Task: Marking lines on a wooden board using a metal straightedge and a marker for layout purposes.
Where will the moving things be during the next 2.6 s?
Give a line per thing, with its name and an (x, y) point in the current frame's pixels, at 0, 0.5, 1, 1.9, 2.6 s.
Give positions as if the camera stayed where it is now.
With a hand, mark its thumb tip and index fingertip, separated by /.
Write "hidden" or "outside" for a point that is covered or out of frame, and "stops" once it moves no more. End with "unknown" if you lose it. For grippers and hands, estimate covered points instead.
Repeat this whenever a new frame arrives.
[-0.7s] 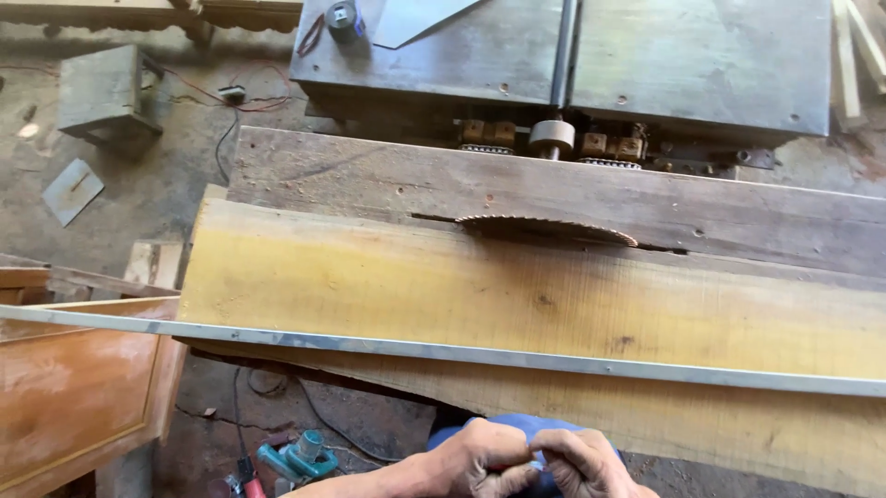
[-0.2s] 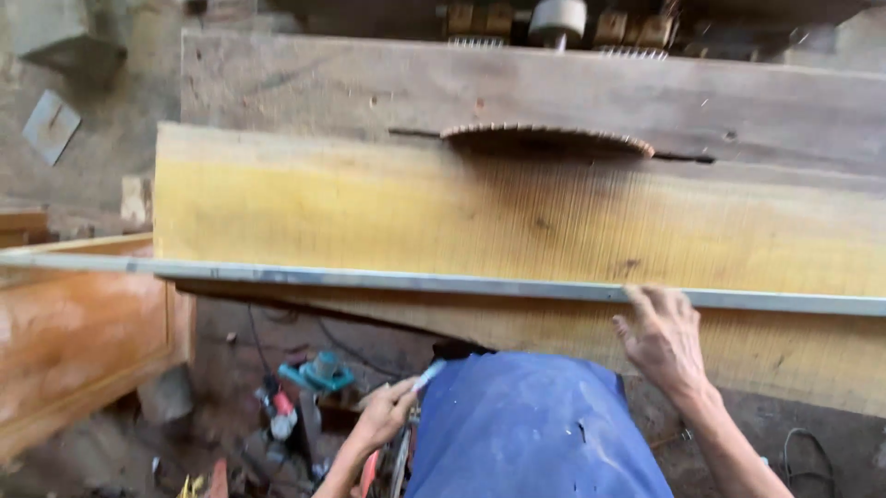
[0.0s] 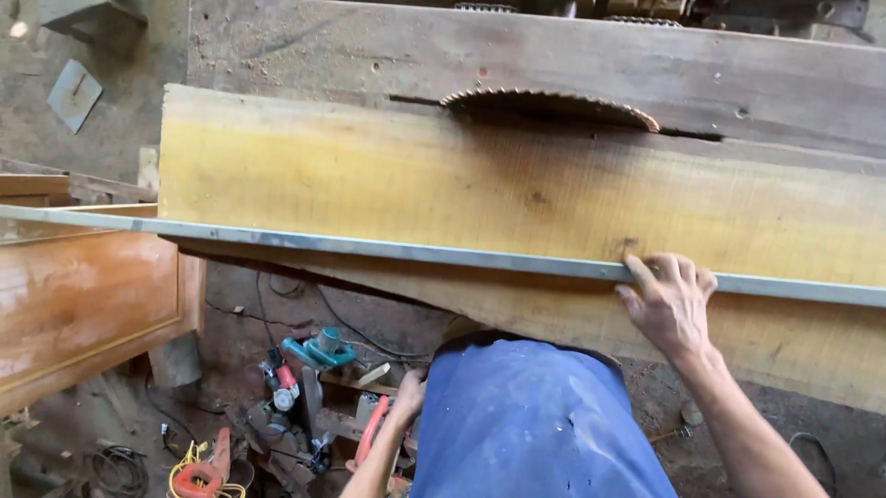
long metal straightedge: (523, 263) (539, 263) (565, 260) (592, 47) (588, 66)
left hand: (438, 376)/(436, 385) (479, 381)/(478, 386) (462, 366)/(458, 353) (383, 47)/(372, 24) (387, 67)/(377, 38)
right hand: (621, 296)/(628, 258) (623, 284)/(627, 262) (646, 281)/(660, 263) (792, 92)/(809, 55) (728, 132)/(753, 108)

